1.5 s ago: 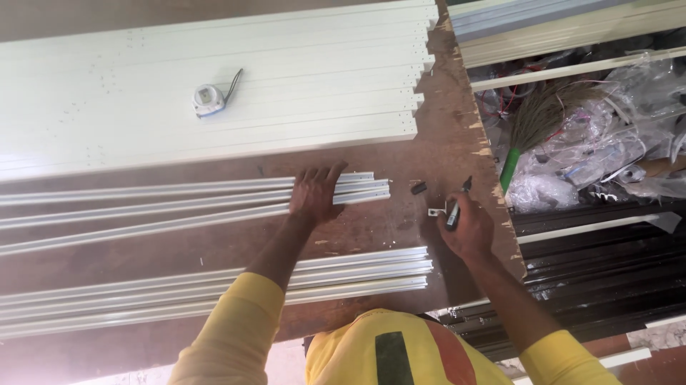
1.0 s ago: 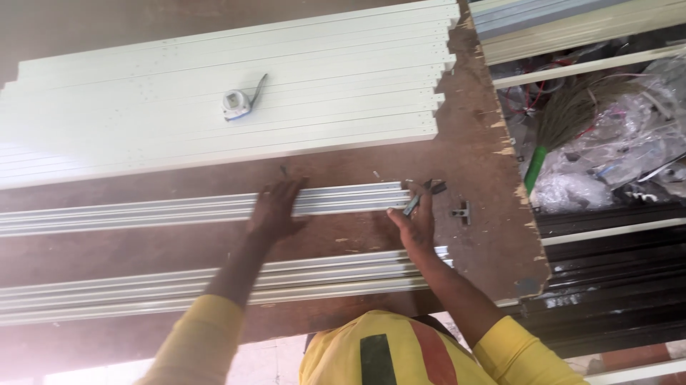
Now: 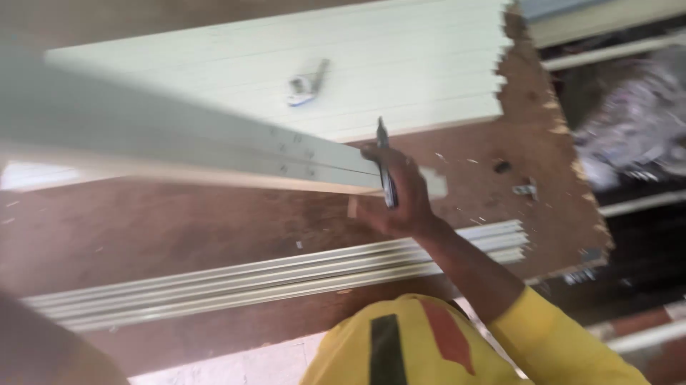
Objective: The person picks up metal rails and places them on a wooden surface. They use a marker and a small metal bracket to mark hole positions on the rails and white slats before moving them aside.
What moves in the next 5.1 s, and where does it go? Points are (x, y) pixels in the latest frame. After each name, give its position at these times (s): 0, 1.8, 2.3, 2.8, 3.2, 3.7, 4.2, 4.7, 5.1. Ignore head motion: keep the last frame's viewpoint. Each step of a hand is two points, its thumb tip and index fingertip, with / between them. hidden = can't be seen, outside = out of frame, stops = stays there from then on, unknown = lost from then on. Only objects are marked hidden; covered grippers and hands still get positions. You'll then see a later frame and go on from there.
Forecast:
black marker pen: (386, 166) (420, 214) (410, 220) (411, 197) (547, 198) (536, 203) (513, 220) (526, 212) (510, 219)
small metal bracket: (525, 189) (525, 189) (525, 189) (525, 189) (531, 190) (526, 204) (494, 218) (491, 219) (483, 221)
white metal rail: (279, 295) (255, 259) (264, 261) (272, 234) (290, 240) (308, 251) (310, 253) stops
white metal rail: (279, 281) (260, 239) (263, 248) (276, 218) (302, 221) stops
white metal rail: (279, 267) (262, 217) (264, 234) (278, 206) (304, 211) stops
white metal rail: (214, 166) hidden (273, 203) stops
white metal rail: (214, 147) hidden (273, 194) stops
white metal rail: (214, 127) (276, 187) stops
right hand: (357, 204)/(370, 152) (407, 255)/(404, 200) (409, 262)/(397, 214) (407, 242)/(398, 202) (533, 195)/(532, 186) (529, 215)/(528, 199) (504, 225)/(508, 210) (515, 210)/(513, 209) (506, 223)/(505, 211)

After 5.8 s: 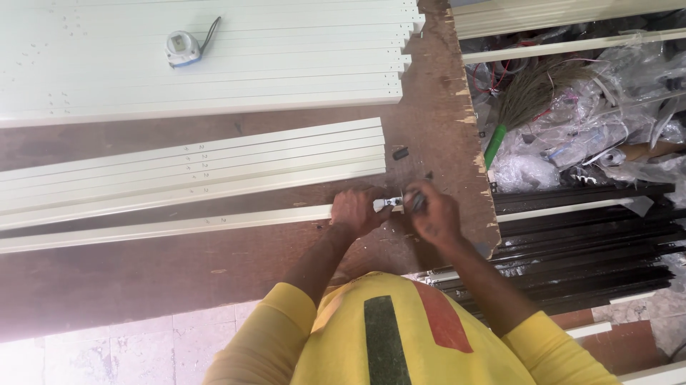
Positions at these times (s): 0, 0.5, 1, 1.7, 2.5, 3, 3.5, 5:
black marker pen: (419, 198) (434, 192) (433, 181) (417, 188) (437, 187) (415, 176) (432, 180) (441, 186)
small metal bracket: (392, 202) (413, 193) (399, 189) (391, 192) (417, 188) (399, 183) (400, 183) (422, 184)
white metal rail: (193, 191) (196, 205) (207, 202) (203, 203) (212, 216) stops
white metal rail: (192, 178) (192, 178) (192, 178) (192, 178) (195, 186) (204, 194) (206, 193) (206, 213)
left hand: (391, 212)/(387, 196) (366, 197)/(361, 178) (397, 195)/(395, 184) (389, 200)/(390, 186) (357, 183)/(360, 169) (393, 190)/(391, 174) (395, 191)/(395, 180) (360, 177)/(361, 168)
right hand: (407, 197)/(411, 188) (416, 199)/(423, 188) (415, 183)/(417, 170) (407, 194)/(406, 182) (420, 195)/(428, 183) (406, 190)/(410, 173) (422, 178)/(421, 173) (424, 192)/(431, 181)

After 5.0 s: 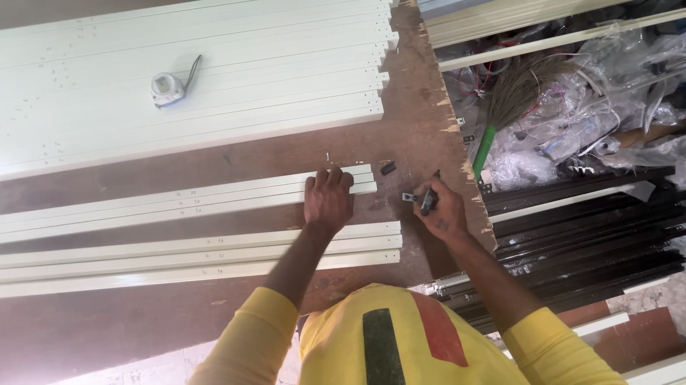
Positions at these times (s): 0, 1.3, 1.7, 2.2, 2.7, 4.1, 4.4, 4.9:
black marker pen: (431, 196) (407, 201) (409, 204) (435, 196) (425, 191) (423, 207) (422, 185) (416, 184)
small metal bracket: (409, 197) (384, 205) (390, 205) (412, 199) (397, 199) (403, 209) (401, 188) (377, 191)
white metal rail: (189, 212) (194, 224) (194, 226) (199, 241) stops
white metal rail: (188, 202) (188, 202) (188, 202) (194, 207) (202, 214) (203, 228) stops
left hand: (350, 194)/(350, 186) (386, 212)/(384, 199) (383, 211)/(384, 199) (350, 194)/(349, 184) (400, 208)/(394, 193) (390, 206)/(392, 193) (357, 193)/(360, 179) (376, 199)/(373, 189)
right hand: (414, 203)/(420, 192) (399, 207)/(398, 196) (401, 202)/(405, 192) (419, 203)/(425, 190) (412, 198)/(411, 182) (409, 214)/(414, 198) (408, 193)/(414, 180) (397, 183)/(396, 171)

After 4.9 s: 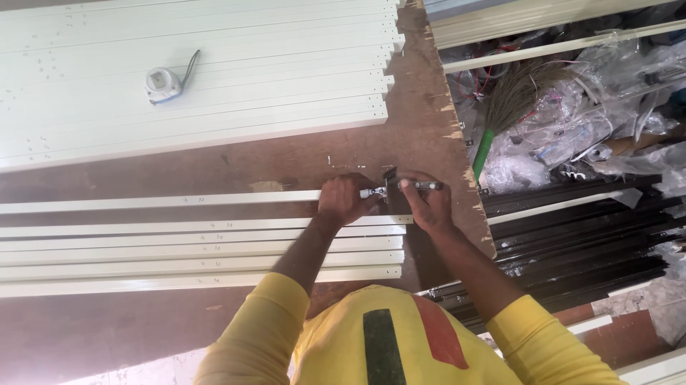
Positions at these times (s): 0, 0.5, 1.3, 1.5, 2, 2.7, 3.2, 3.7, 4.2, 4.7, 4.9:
black marker pen: (420, 185) (400, 190) (395, 192) (415, 184) (404, 184) (403, 184) (384, 188) (383, 194) (464, 196) (446, 203) (440, 206)
small metal bracket: (379, 191) (374, 193) (377, 196) (395, 187) (387, 188) (369, 195) (368, 194) (366, 195) (445, 190) (426, 205) (423, 207)
white metal rail: (206, 226) (206, 226) (206, 226) (206, 226) (206, 226) (206, 226) (206, 226) (206, 226) (213, 217) (220, 211) (221, 211)
white metal rail: (191, 200) (188, 202) (190, 206) (190, 194) (191, 190) (183, 197) (180, 197) (180, 200) (202, 184) stops
left hand: (378, 199)/(376, 189) (376, 199)/(376, 189) (366, 200)/(365, 184) (358, 196)/(352, 171) (345, 195)/(346, 184) (376, 208)/(375, 178) (371, 210)/(366, 183) (365, 206)/(372, 179) (368, 212)/(365, 206) (356, 219)/(362, 206) (361, 214)/(368, 204)
right hand: (401, 184)/(400, 171) (390, 195)/(389, 184) (389, 199)/(392, 184) (399, 197)/(407, 181) (392, 196)/(400, 182) (391, 183)/(392, 180) (376, 195)/(374, 184) (378, 198)/(382, 184) (448, 197)/(459, 188) (436, 210)/(443, 199) (432, 215)/(437, 202)

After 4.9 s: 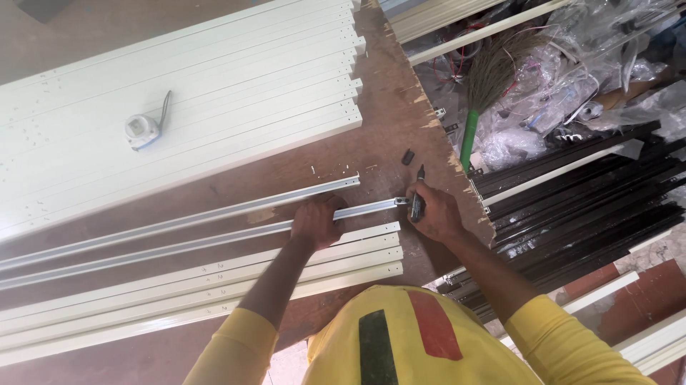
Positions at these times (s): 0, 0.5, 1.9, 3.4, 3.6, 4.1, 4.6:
black marker pen: (417, 198) (415, 195) (404, 200) (416, 208) (407, 211) (421, 205) (398, 213)
small metal bracket: (401, 201) (383, 205) (380, 208) (400, 212) (392, 214) (384, 215) (379, 217)
white metal rail: (199, 271) (199, 271) (199, 271) (197, 260) (199, 259) (195, 256) (194, 260)
left hand: (341, 220)/(347, 208) (394, 217)/(388, 189) (385, 219)/(382, 196) (346, 233)/(352, 222) (353, 232)/(356, 216) (391, 227)/(388, 199) (390, 227)/(385, 203)
right hand: (412, 208)/(413, 194) (401, 206)/(400, 190) (394, 200)/(396, 189) (411, 217)/(413, 202) (404, 223)/(403, 204) (405, 206)/(403, 195) (393, 217)/(390, 206)

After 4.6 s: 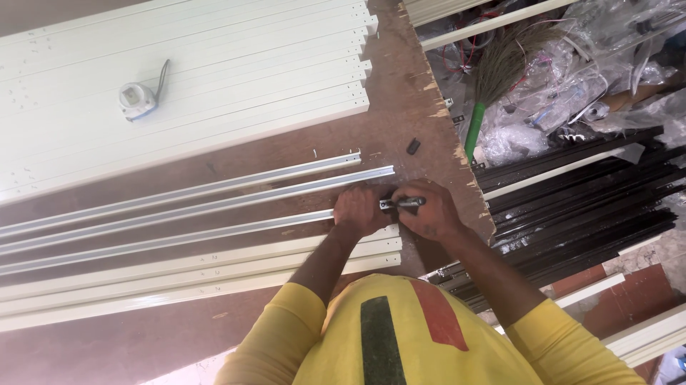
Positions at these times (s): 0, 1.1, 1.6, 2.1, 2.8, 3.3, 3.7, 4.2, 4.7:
black marker pen: (405, 202) (456, 197) (337, 180) (326, 153) (435, 180) (430, 177) (413, 177) (422, 181) (393, 193)
small metal bracket: (386, 204) (440, 192) (413, 189) (416, 186) (419, 182) (415, 183) (402, 184) (382, 192) (378, 196)
white metal rail: (199, 261) (199, 261) (199, 261) (199, 261) (207, 239) (209, 221) (189, 218) (181, 225) (183, 228)
white metal rail: (196, 235) (188, 215) (189, 202) (181, 187) (193, 165) stops
white metal rail: (196, 209) (188, 206) (189, 193) (178, 179) (190, 156) stops
white metal rail: (180, 195) (174, 200) (187, 184) (170, 174) (181, 149) stops
left hand: (395, 216)/(392, 192) (241, 212)/(236, 173) (212, 194)/(220, 162) (78, 192)/(80, 179) (336, 212)/(332, 198) (344, 209)/(340, 182) (341, 200)/(346, 184) (396, 205)/(389, 177) (386, 206)/(386, 183)
right hand: (400, 206)/(398, 194) (444, 199)/(452, 182) (340, 191)/(331, 173) (319, 175)/(312, 145) (421, 186)/(430, 168) (419, 192)/(419, 173) (405, 187)/(406, 175) (405, 185)/(403, 169) (391, 195)/(392, 185)

